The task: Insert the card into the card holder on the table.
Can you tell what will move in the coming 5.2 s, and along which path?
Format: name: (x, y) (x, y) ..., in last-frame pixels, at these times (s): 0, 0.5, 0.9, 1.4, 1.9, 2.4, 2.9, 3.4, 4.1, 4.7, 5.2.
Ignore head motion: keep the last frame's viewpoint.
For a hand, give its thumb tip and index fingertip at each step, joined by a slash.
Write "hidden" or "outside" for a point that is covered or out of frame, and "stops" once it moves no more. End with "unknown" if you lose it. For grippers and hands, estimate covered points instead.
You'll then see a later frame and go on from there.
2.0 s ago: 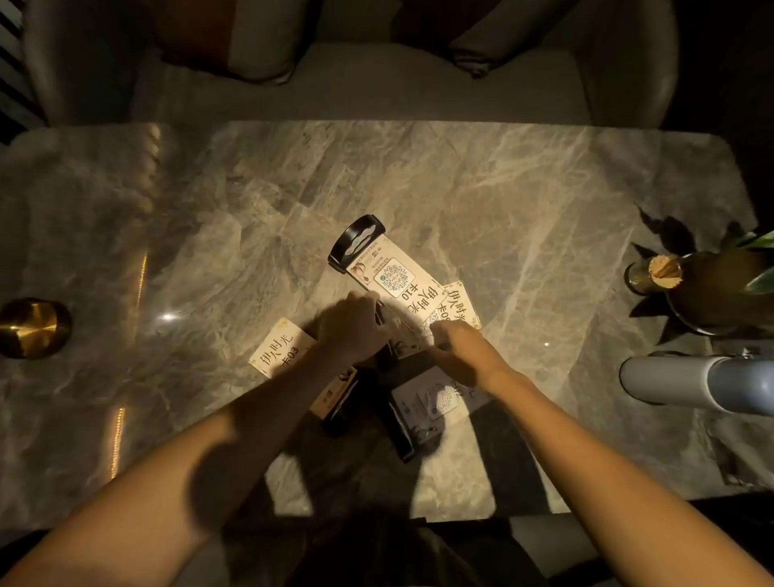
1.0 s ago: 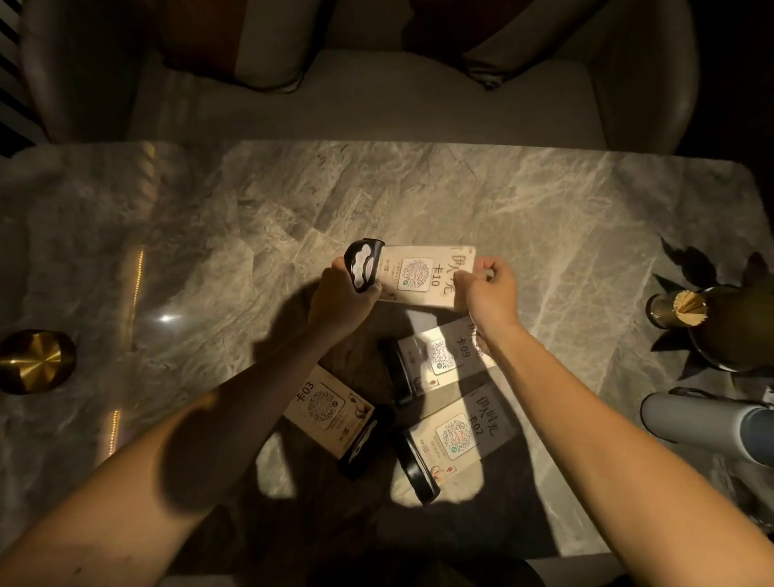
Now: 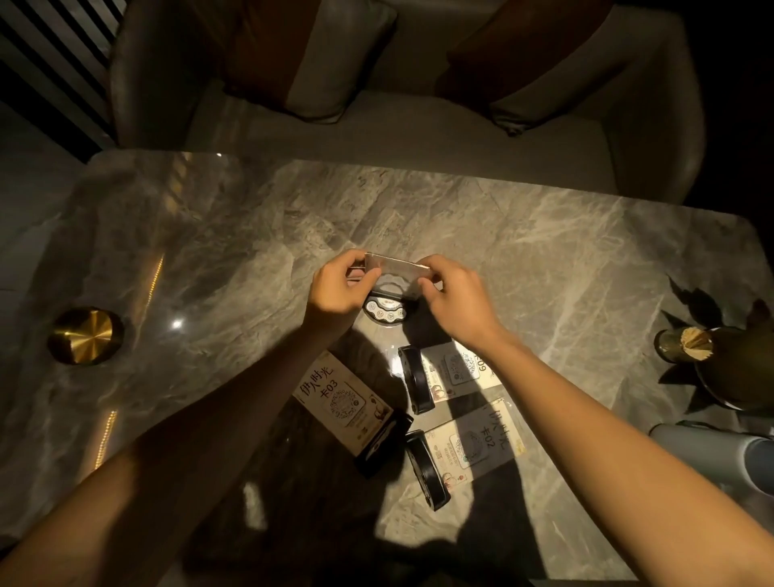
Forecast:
acrylic card holder with black base, card 09: (450, 373) (450, 373) (457, 364) (474, 351) (496, 315) (496, 319) stops
acrylic card holder with black base, card 02: (466, 450) (466, 450) (466, 450) (466, 450) (466, 450) (466, 450) (466, 450) (466, 445) (468, 454) (545, 406) (571, 375)
left hand: (379, 272)/(377, 268) (417, 324)/(385, 321) (436, 360)/(406, 342) (437, 361)/(414, 335) (481, 315)/(468, 284) (492, 300)/(490, 297) (481, 337)/(465, 317) (482, 427)/(461, 393) (459, 435)/(461, 430) (523, 387)/(527, 389) (553, 360)/(554, 358)
right hand: (423, 281)/(416, 269) (475, 322)/(482, 303) (483, 370)/(493, 351) (515, 362)/(526, 343) (538, 303)/(534, 296) (535, 305)/(527, 298) (537, 334)/(557, 297) (519, 431)/(537, 415) (504, 465)/(509, 473) (600, 408)/(599, 405) (620, 385)/(620, 386)

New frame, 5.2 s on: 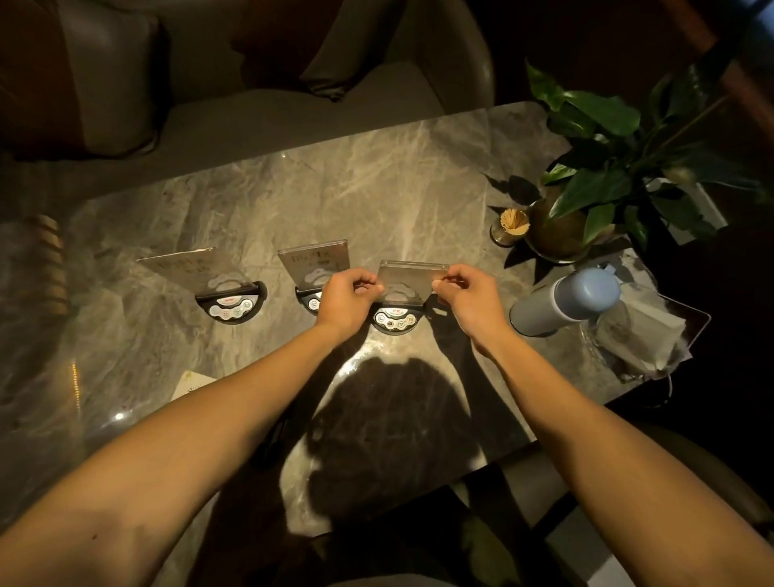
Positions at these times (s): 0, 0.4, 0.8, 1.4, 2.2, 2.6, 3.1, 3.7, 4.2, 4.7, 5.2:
acrylic card holder with black base, card 02: (404, 294) (401, 297) (401, 293) (401, 293) (401, 293) (401, 293) (401, 293) (401, 293) (405, 293) (436, 231) (509, 50)
acrylic card holder with black base, card 03: (196, 387) (196, 387) (196, 387) (201, 435) (221, 397) (238, 351) (260, 353) stops
left hand: (381, 287)/(379, 285) (380, 294)/(376, 288) (307, 323)/(304, 322) (190, 424)/(198, 435) (202, 410)/(201, 407) (211, 357)/(206, 353) (227, 355)/(222, 349) (361, 329)/(349, 313) (399, 272)/(395, 267) (412, 192)/(415, 188) (490, 5)/(485, 1)
right hand: (437, 284)/(437, 284) (430, 295)/(431, 288) (356, 340)/(359, 342) (194, 390)/(205, 377) (237, 378)/(240, 375) (266, 338)/(260, 337) (288, 346)/(278, 338) (398, 325)/(403, 318) (436, 279)/(431, 277) (470, 184)/(465, 181) (554, 1)/(549, 0)

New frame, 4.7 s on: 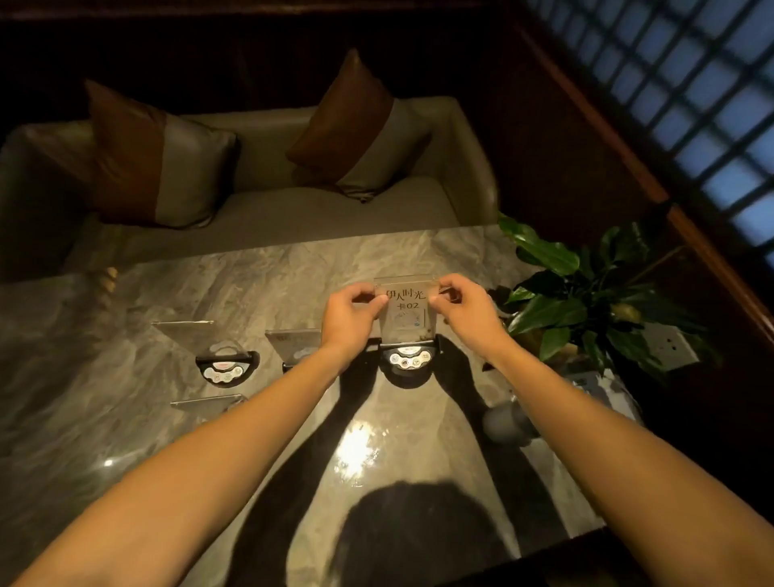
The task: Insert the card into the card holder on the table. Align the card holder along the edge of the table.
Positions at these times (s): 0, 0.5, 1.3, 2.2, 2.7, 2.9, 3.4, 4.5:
acrylic card holder with black base, card 02: (408, 327) (476, 196) (528, 192) (531, 206) (531, 206) (536, 201) (532, 207) (532, 207)
left hand: (387, 292)/(389, 290) (461, 164)/(458, 160) (520, 170)/(515, 167) (529, 184)/(524, 183) (528, 182)/(520, 181) (527, 173)/(517, 171) (473, 153)/(450, 151) (292, 347)/(283, 330)
right hand: (437, 292)/(434, 288) (512, 164)/(509, 163) (559, 168)/(555, 167) (563, 185)/(559, 183) (563, 187)/(560, 180) (572, 168)/(578, 159) (495, 138)/(496, 126) (328, 341)/(326, 336)

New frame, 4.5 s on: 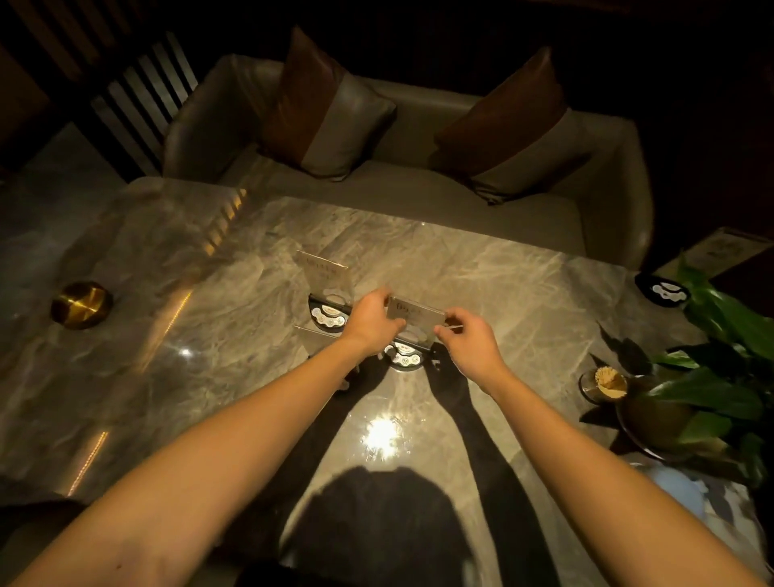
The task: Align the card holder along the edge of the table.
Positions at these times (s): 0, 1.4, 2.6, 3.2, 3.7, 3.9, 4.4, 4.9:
acrylic card holder with black base, card 09: (411, 332) (647, 236) (648, 247) stops
left hand: (402, 321)/(398, 302) (646, 210)/(641, 205) (651, 225)/(644, 223) (653, 226)/(651, 225) stops
right hand: (438, 329)/(437, 323) (691, 214)/(688, 214) (696, 230)/(687, 226) stops

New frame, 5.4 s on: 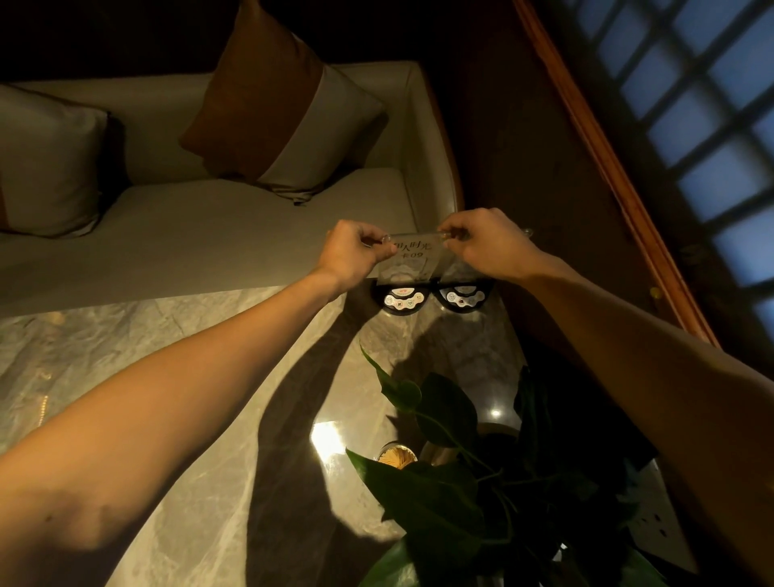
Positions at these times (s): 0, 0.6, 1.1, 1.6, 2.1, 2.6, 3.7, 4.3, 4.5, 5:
acrylic card holder with black base, card 03: hidden hidden hidden outside outside outside (271, 310) (329, 278) stops
left hand: (394, 248)/(392, 246) (390, 247)/(389, 248) (384, 242)/(369, 214) (124, 331)/(98, 249) outside outside (210, 288)/(200, 285) (298, 254)/(292, 251) (301, 254)/(296, 250) (305, 254)/(299, 250)
right hand: (446, 240)/(437, 232) (441, 236)/(436, 233) (429, 248)/(430, 213) (204, 330)/(247, 220) outside outside (265, 278)/(266, 271) (343, 248)/(343, 242) (347, 248)/(346, 242) (350, 246)/(349, 242)

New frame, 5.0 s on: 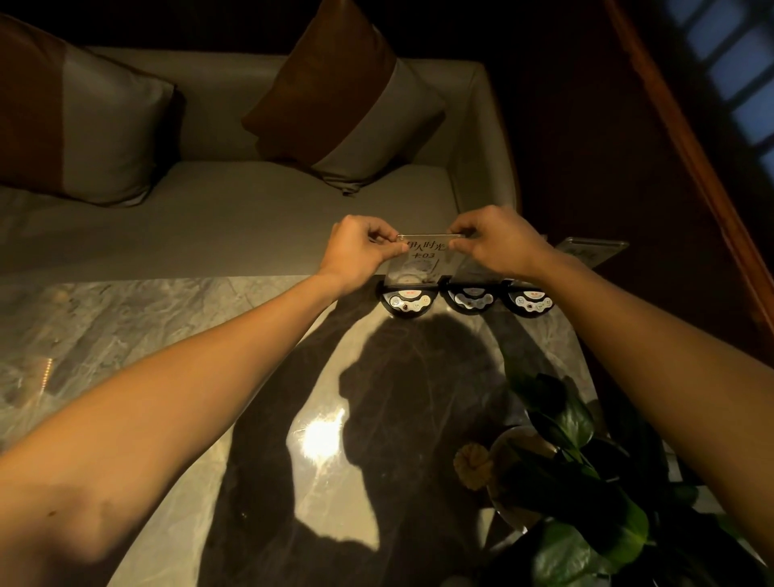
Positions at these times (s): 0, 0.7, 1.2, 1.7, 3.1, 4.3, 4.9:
acrylic card holder with black base, card 10: hidden hidden hidden hidden outside (333, 272) (344, 278)
left hand: (406, 247)/(400, 242) (408, 251)/(404, 246) (402, 255)/(400, 246) (357, 233)/(352, 215) outside (314, 254)/(312, 250) (325, 262)/(323, 256)
right hand: (451, 243)/(446, 239) (453, 245)/(448, 240) (457, 249)/(449, 226) (489, 209)/(489, 165) (37, 485)/(38, 485) (366, 245)/(366, 242) (375, 252)/(373, 248)

